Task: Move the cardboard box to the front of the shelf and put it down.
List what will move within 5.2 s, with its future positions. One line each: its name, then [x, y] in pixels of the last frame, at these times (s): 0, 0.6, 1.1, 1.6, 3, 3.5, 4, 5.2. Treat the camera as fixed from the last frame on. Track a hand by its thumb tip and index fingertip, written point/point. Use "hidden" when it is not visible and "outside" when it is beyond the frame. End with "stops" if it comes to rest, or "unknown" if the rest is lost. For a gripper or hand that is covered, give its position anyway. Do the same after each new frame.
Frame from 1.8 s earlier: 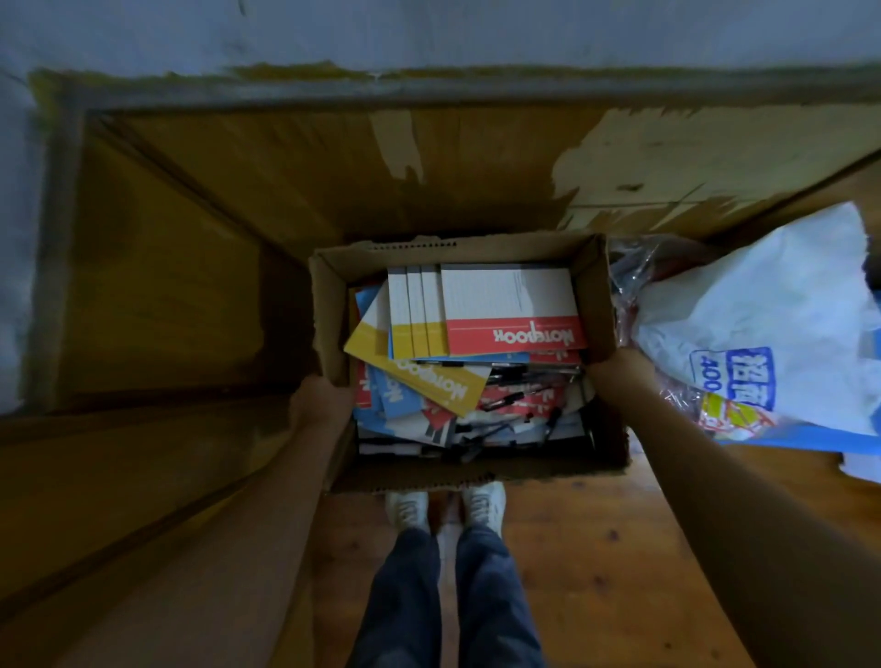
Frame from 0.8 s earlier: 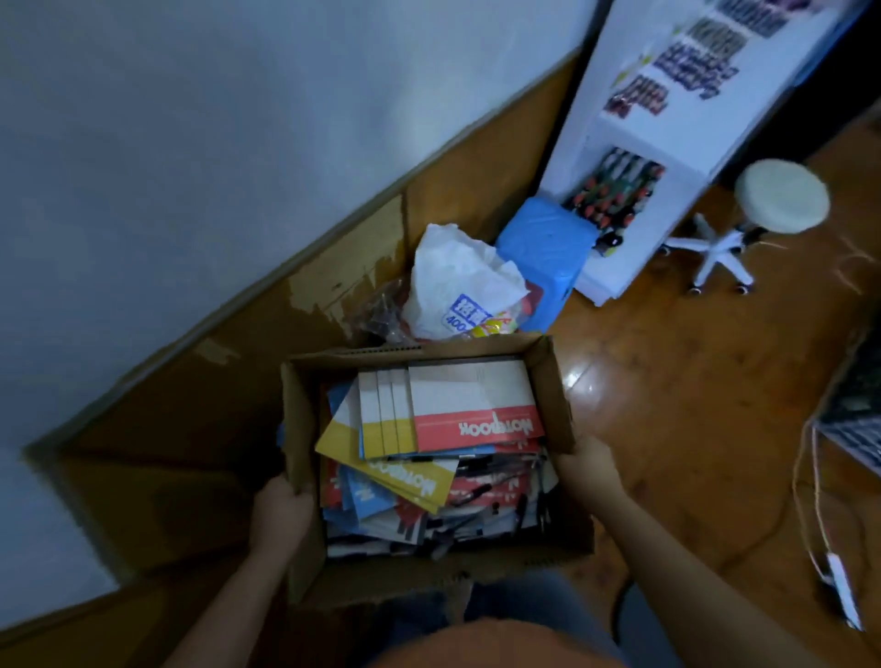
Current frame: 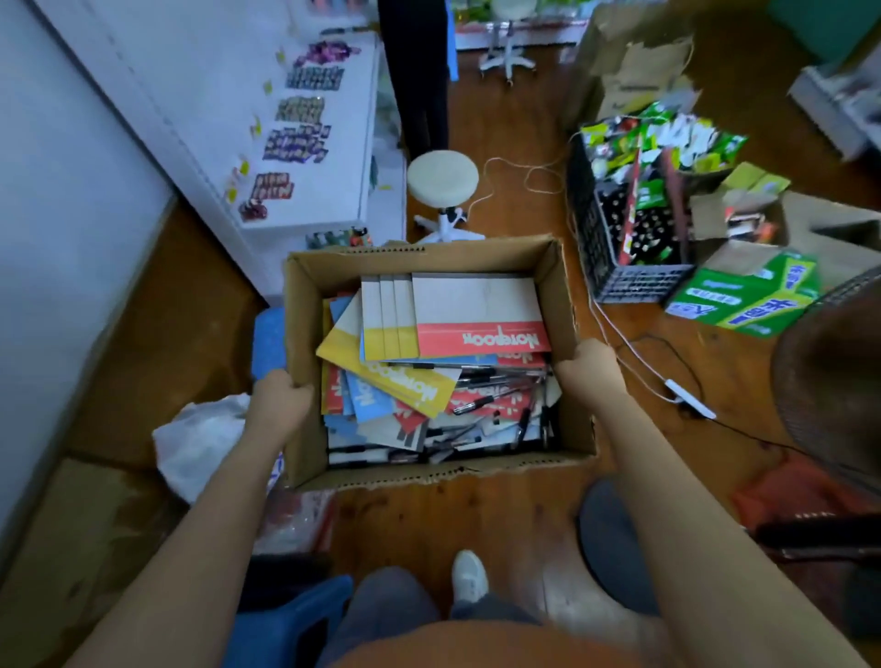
open cardboard box: [436, 361] [518, 242] [577, 170] [595, 111] outside outside outside outside
left hand: [306, 388]/[297, 404] [405, 235]/[400, 226] [484, 158]/[479, 158] [517, 104]/[511, 109] outside outside outside outside
right hand: [568, 373]/[571, 375] [633, 261]/[636, 260] [683, 182]/[686, 180] [694, 102]/[697, 98] outside outside outside outside

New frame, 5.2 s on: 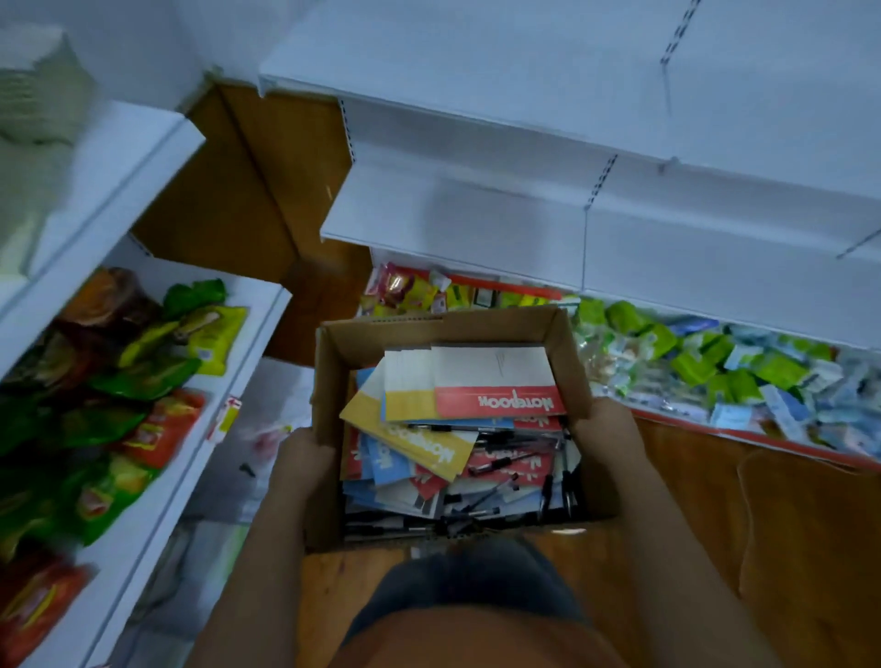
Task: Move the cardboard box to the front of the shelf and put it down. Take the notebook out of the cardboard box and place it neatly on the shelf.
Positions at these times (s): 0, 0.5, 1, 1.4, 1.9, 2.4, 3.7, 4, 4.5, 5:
open cardboard box: [454, 427] [373, 357] [371, 361] [370, 376] [374, 387] [388, 385] stops
bunch of notebooks with red top cover: [496, 383] [496, 383] [496, 383] [496, 383] [496, 383] [496, 383] [410, 356] [415, 356] [421, 361] [482, 352]
bunch of yellow and blue notebooks: [409, 386] [409, 386] [409, 386] [409, 386] [409, 386] [409, 386] [334, 410] [348, 401] [346, 413] [356, 399]
left hand: [331, 447]/[328, 459] [289, 402]/[295, 424] [333, 437]/[339, 446] [347, 448]/[354, 456] [351, 460]/[354, 465] [352, 450]/[346, 455] [332, 415]/[327, 419] [356, 400]/[347, 402] [345, 426]/[332, 435] [348, 431]/[341, 432]
right hand: [581, 426]/[581, 433] [453, 301]/[460, 305] [401, 292]/[415, 296] [400, 314]/[408, 315] [398, 324]/[405, 322] [391, 317]/[394, 315] [384, 357]/[356, 349] [380, 362]/[350, 345] [378, 352]/[360, 351] [383, 331]/[366, 329]

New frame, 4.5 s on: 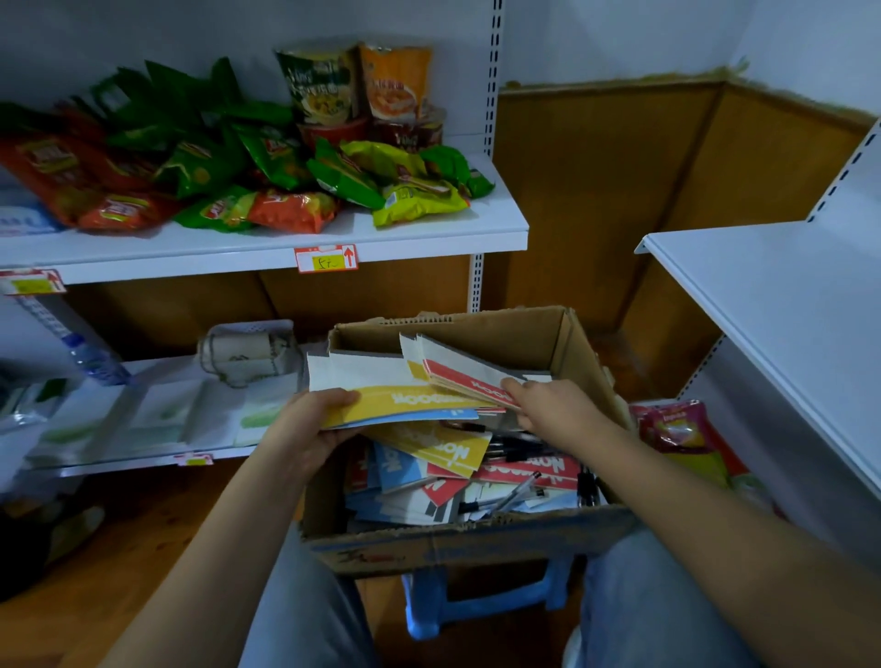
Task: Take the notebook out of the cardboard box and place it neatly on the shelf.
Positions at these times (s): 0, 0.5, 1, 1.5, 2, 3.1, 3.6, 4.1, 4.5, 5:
bunch of notebooks with red top cover: [468, 375] [503, 326] [630, 257] outside outside outside outside outside outside outside
bunch of yellow and blue notebooks: [385, 390] [380, 356] [423, 267] outside outside outside stops
left hand: [360, 395]/[348, 388] [316, 368]/[315, 361] [338, 294]/[331, 288] [795, 314]/[775, 295] outside outside outside outside outside outside
right hand: [524, 410]/[508, 382] [550, 372]/[535, 344] [695, 322]/[683, 293] outside outside outside outside outside unknown

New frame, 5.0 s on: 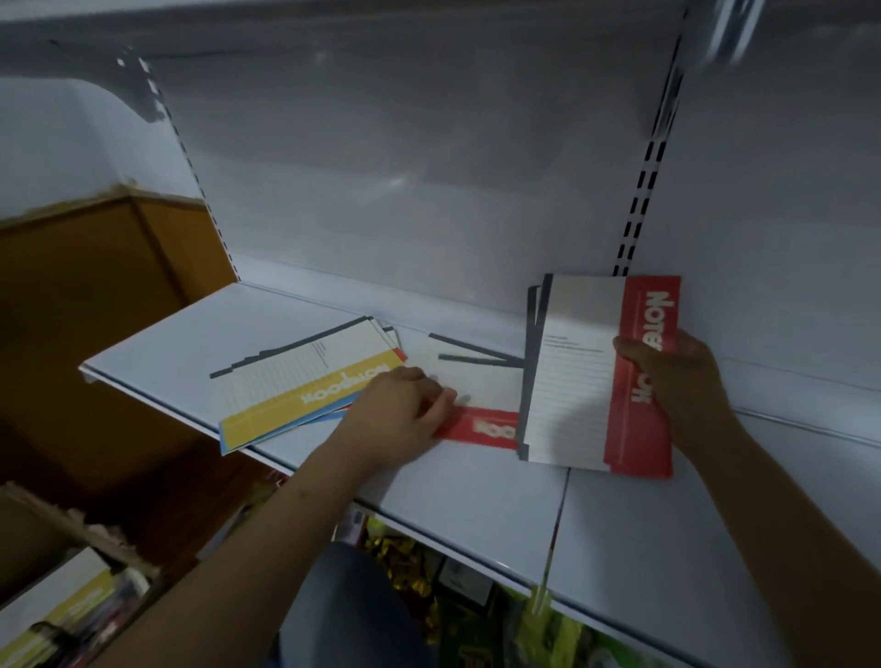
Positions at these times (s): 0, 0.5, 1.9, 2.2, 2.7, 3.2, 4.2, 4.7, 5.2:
bunch of notebooks with red top cover: [602, 375] [596, 439] [502, 357] [479, 342] [443, 398] [437, 344] [461, 350] [716, 414] outside
bunch of yellow and blue notebooks: [306, 383] [306, 383] [306, 383] [328, 373] [333, 417] [407, 461] hidden hidden hidden
left hand: [454, 394]/[437, 410] [495, 374]/[453, 382] [468, 384]/[462, 356] [324, 341]/[309, 327] [359, 363]/[321, 383] [405, 353]/[405, 348] [445, 404]/[420, 362] [704, 543]/[674, 417] outside
right hand: [614, 343]/[623, 338] [621, 403]/[623, 406] [506, 377]/[520, 360] [479, 340]/[486, 342] [453, 384]/[452, 385] [440, 328]/[482, 279] [467, 408]/[486, 362] [732, 484]/[743, 443] outside

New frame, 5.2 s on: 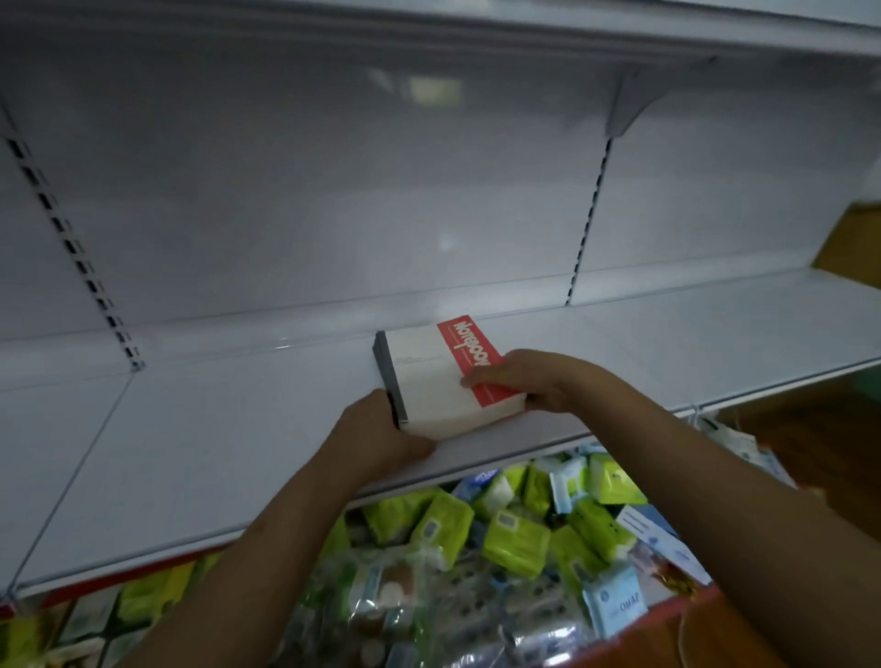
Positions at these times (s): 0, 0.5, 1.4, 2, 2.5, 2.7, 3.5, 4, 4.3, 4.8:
bunch of notebooks with red top cover: [447, 375] [465, 372] [571, 330] hidden hidden hidden hidden hidden hidden hidden
left hand: [426, 442]/[411, 433] [427, 439]/[408, 432] [542, 401]/[525, 368] outside unknown
right hand: [460, 381]/[472, 386] [501, 423]/[518, 342] [591, 344]/[613, 286] outside unknown

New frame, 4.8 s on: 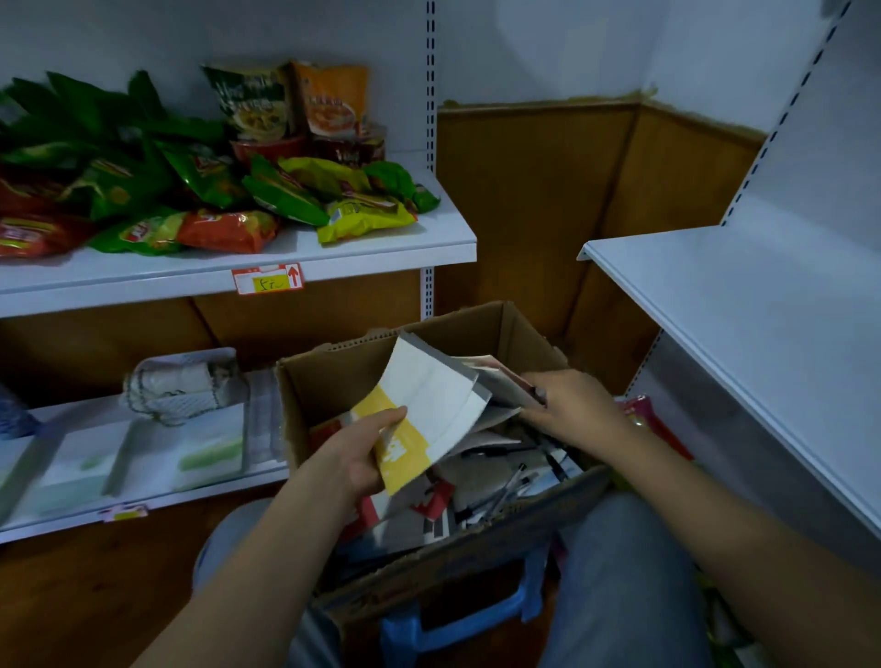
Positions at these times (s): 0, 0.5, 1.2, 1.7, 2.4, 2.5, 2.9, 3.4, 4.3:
bunch of notebooks with yellow top cover: [420, 410] [386, 439] [344, 403] [758, 387] outside outside outside outside outside
bunch of yellow and red notebooks: [496, 383] [488, 370] [531, 285] outside outside outside outside outside outside
left hand: [411, 419]/[416, 423] [372, 423]/[358, 416] [322, 386]/[311, 373] [742, 369]/[738, 356] outside outside outside outside outside
right hand: [514, 406]/[516, 396] [513, 377]/[518, 373] [545, 280]/[551, 261] outside outside outside outside outside outside

